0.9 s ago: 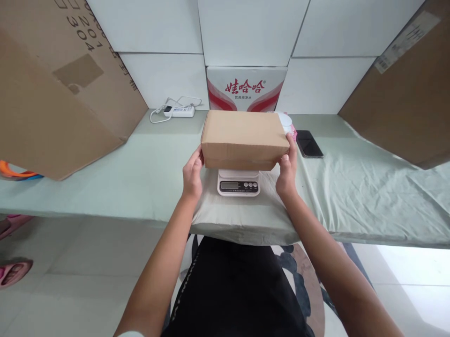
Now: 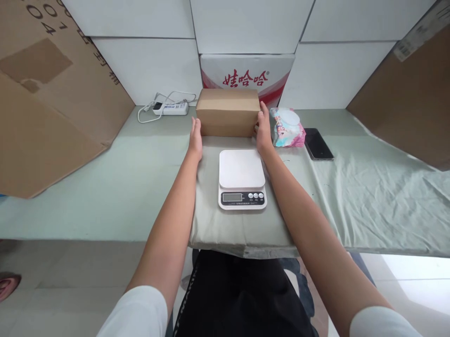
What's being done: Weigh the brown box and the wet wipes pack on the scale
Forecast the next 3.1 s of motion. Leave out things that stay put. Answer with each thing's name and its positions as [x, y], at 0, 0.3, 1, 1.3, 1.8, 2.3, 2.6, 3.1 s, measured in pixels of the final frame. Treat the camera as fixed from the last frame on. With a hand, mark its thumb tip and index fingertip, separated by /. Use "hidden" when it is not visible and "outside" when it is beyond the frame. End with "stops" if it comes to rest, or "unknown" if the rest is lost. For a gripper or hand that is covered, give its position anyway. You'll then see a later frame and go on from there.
pink and blue wet wipes pack: [288, 127] [288, 127] [286, 128] [286, 129] [239, 162] stops
right hand: [260, 108]/[260, 97] [270, 108]/[290, 83] unknown

